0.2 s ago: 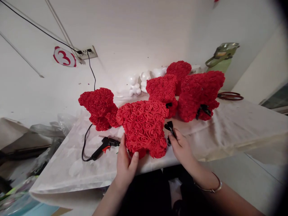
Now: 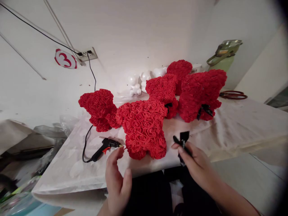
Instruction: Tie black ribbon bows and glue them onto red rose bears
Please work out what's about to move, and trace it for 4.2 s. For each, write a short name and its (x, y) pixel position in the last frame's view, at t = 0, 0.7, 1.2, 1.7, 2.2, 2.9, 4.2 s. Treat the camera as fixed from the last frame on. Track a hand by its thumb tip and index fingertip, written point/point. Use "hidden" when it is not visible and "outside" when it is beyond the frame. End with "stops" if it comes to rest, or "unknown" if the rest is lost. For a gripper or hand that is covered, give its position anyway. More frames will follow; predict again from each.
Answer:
black ribbon bow: (182, 144) (159, 184) (157, 175) (158, 173) (157, 171) (159, 172) (162, 171)
left hand: (128, 167)/(120, 149) (155, 186)/(158, 182) (154, 178)/(157, 177) (153, 174)/(154, 178) (155, 172)/(153, 172) (157, 178)/(155, 178) (159, 176)/(157, 178)
right hand: (177, 148)/(172, 150) (161, 189)/(162, 191) (160, 176)/(162, 182) (161, 170)/(161, 178) (163, 167)/(161, 176) (161, 174)/(160, 174) (163, 171)/(164, 171)

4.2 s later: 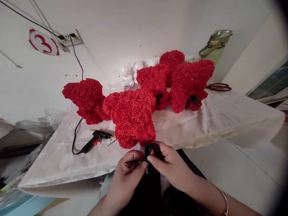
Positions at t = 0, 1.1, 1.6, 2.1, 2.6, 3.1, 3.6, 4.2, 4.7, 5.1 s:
black ribbon bow: (148, 158) (150, 164) (150, 163) (149, 163) (149, 167) (151, 165) (149, 167) (150, 165) (147, 171) (148, 173)
left hand: (145, 162)/(143, 165) (147, 167)/(147, 171) (134, 157)/(146, 163) (145, 169)/(142, 162) (142, 163)/(144, 175) (138, 166)/(142, 171) (145, 170)/(143, 175) (145, 185)/(141, 160) (136, 160)/(148, 182) (149, 176)/(150, 180)
right hand: (149, 158)/(150, 157) (148, 161)/(150, 163) (148, 163)/(151, 165) (149, 164)/(151, 164) (147, 164)/(146, 166) (149, 161)/(148, 165) (148, 164)/(148, 166) (148, 163)/(146, 162) (148, 174)/(152, 174) (148, 174)/(150, 173)

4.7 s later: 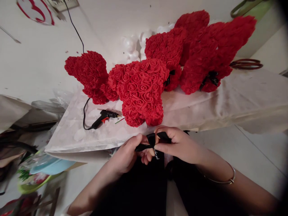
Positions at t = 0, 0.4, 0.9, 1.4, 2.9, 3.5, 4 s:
left hand: (144, 134)/(154, 153) (156, 149)/(156, 152) (152, 145)/(152, 151) (155, 149)/(152, 152) (151, 142)/(148, 145) (150, 141)/(149, 145) (153, 146)/(148, 148)
right hand: (154, 147)/(158, 147) (154, 147)/(156, 146) (155, 143)/(153, 143) (155, 147)/(151, 144) (155, 142)/(154, 139) (154, 138)/(155, 139) (153, 137)/(155, 140)

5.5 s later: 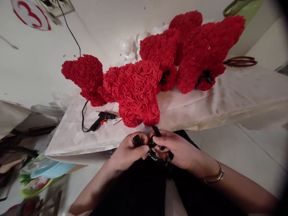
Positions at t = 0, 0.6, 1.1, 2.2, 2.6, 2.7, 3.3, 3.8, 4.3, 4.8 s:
black ribbon bow: (151, 145) (152, 141) (147, 138) (151, 133) (153, 132) (153, 131) (151, 135) (151, 141) (147, 156) (150, 158)
black hot glue gun: (102, 117) (102, 117) (102, 117) (102, 117) (102, 117) (102, 117) (101, 119) (90, 124) (105, 139) (115, 138)
left hand: (150, 148)/(145, 148) (149, 141)/(148, 142) (145, 138)/(144, 147) (145, 137)/(142, 146) (143, 137)/(139, 152) (134, 135)/(135, 152) (105, 123)/(98, 121) (96, 129)/(89, 130) (110, 138)/(97, 136) (117, 136)/(106, 135)
right hand: (150, 137)/(149, 142) (153, 128)/(153, 135) (147, 141)/(148, 139) (151, 134)/(152, 134) (152, 132)/(154, 133) (152, 132)/(154, 133) (148, 138)/(149, 138) (147, 145)/(149, 145) (153, 154)/(148, 161) (156, 153)/(149, 160)

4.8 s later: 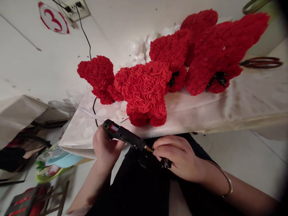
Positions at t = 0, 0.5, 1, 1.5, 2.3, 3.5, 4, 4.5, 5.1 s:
black ribbon bow: (155, 157) (155, 157) (153, 156) (151, 150) (151, 145) (146, 114) (147, 114) (144, 114) (147, 114)
black hot glue gun: (122, 134) (122, 134) (122, 134) (108, 116) (107, 113) stops
left hand: (124, 132)/(114, 130) (119, 132)/(114, 131) (117, 131)/(113, 133) (110, 121)/(104, 122) (147, 142)/(149, 142) (142, 113)/(141, 112) (142, 110)/(132, 106) (146, 110)/(126, 99) (141, 111)/(126, 99)
right hand: (162, 152)/(154, 158) (161, 153)/(154, 157) (158, 153)/(152, 158) (158, 149)/(153, 152) (154, 145)/(151, 147) (154, 111)/(160, 93) (153, 112)/(159, 94) (145, 115)/(160, 93) (150, 109)/(159, 94)

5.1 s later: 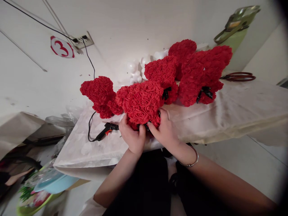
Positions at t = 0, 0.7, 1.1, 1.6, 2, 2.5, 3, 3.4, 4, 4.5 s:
right hand: (149, 122)/(156, 108) (150, 122)/(156, 108) (149, 126)/(157, 109) (147, 125)/(157, 109) (148, 126)/(157, 109) (149, 127)/(157, 109) (143, 131)/(158, 107) (150, 123)/(158, 104) (147, 125)/(157, 107) (151, 121)/(156, 108)

